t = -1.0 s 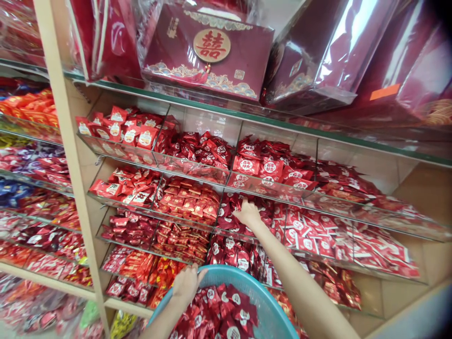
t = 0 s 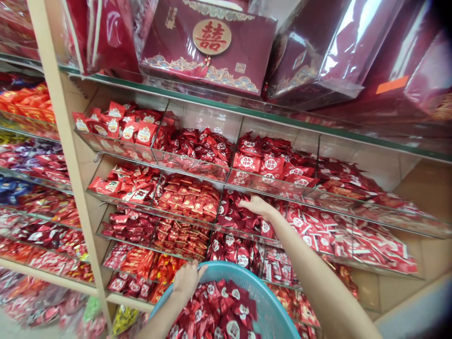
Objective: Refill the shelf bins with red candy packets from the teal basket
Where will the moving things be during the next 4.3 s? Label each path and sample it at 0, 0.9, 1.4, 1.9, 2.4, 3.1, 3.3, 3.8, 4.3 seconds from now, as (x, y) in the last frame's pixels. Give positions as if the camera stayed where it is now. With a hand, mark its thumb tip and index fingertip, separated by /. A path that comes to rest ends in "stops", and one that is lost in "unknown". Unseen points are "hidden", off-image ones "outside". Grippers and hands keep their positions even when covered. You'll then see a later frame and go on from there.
teal plastic basket: (223, 312) (222, 311) (222, 316) (222, 319) (222, 323) outside outside outside (225, 337)
right hand: (238, 204)/(239, 197) (234, 197)/(242, 193) (232, 203)/(239, 191) (232, 205)/(239, 192) (240, 196)/(243, 195) outside/(252, 301) outside/(245, 310) outside/(251, 311) outside/(243, 312)

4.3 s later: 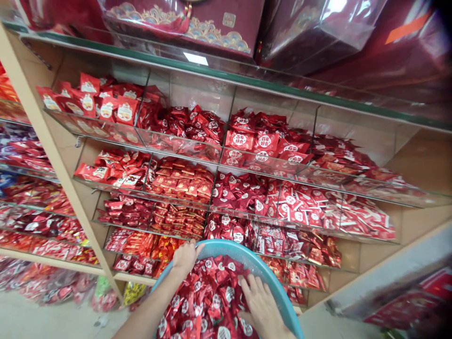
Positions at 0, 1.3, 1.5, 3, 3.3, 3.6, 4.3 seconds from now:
teal plastic basket: (222, 300) (222, 270) stops
dark red candy packet: hidden hidden hidden (223, 198) (225, 194) (233, 188) (236, 182)
right hand: (244, 315)/(238, 280) (250, 197)/(238, 196) (248, 196)/(240, 195) (226, 208)/(223, 193) (227, 202)/(225, 193) (231, 201)/(231, 185) (233, 189)/(238, 181)

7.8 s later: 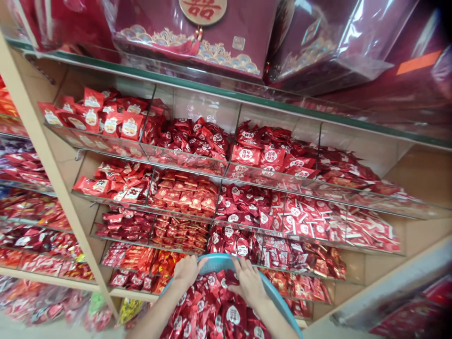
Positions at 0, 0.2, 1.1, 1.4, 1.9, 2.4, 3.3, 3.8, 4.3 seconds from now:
teal plastic basket: (222, 306) (221, 301) (223, 292) (224, 292) (224, 293) (223, 294) (225, 299) stops
right hand: (233, 284)/(232, 258) (230, 262)/(231, 252) (232, 201)/(235, 209) (232, 204)/(234, 199) (219, 215)/(228, 202) (224, 207)/(229, 202) (222, 205)/(229, 197) (230, 222)/(230, 207) (236, 220)/(232, 203)

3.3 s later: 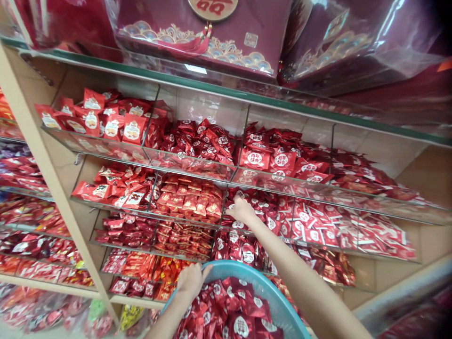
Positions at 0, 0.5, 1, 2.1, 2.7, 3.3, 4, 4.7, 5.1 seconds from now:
teal plastic basket: (232, 312) (232, 312) (232, 309) (233, 314) (232, 315) (234, 327) (237, 335) outside outside
right hand: (227, 210)/(234, 202) (236, 229)/(236, 212) (243, 227)/(237, 208) (241, 229)/(249, 207) (248, 229)/(247, 205) (245, 226)/(246, 207) (246, 227)/(247, 205) (247, 327)/(241, 299) (251, 333)/(239, 303)

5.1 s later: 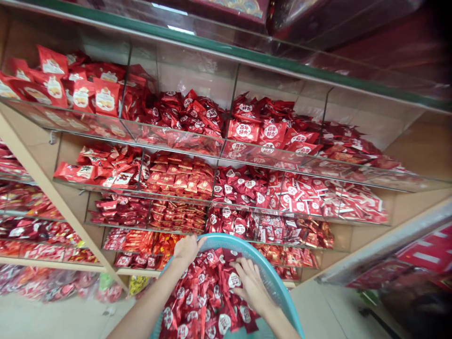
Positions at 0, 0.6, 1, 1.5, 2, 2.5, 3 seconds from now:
teal plastic basket: (225, 297) (225, 297) (226, 297) (225, 297) (225, 296) (222, 294) (223, 277)
handful of dark red candy packets: hidden (240, 299) (239, 311) (239, 315) (242, 311) (255, 260) (260, 204)
right hand: (239, 287)/(230, 266) (233, 303)/(239, 285) (240, 320)/(241, 298) (227, 328)/(239, 304) (234, 321)/(242, 297) (246, 259)/(261, 258) (251, 210)/(254, 208)

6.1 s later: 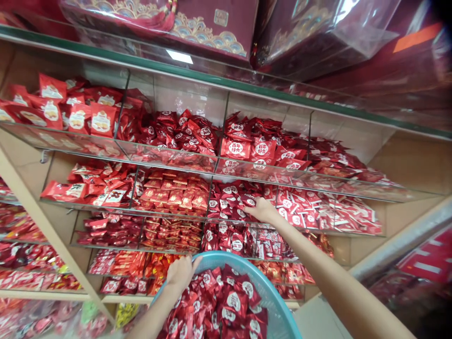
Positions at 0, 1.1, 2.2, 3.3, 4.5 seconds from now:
teal plastic basket: (222, 305) (221, 306) (218, 299) (219, 306) (224, 320)
red candy packet with white logo: hidden hidden hidden (220, 252) (209, 270)
left hand: (199, 256)/(190, 262) (200, 257)/(190, 263) (200, 257)/(190, 262) (196, 258)/(194, 260) (200, 265)/(199, 272)
right hand: (244, 207)/(253, 207) (237, 281)/(238, 265) (238, 253)/(243, 242) (234, 250)/(231, 255) (218, 263)/(214, 266)

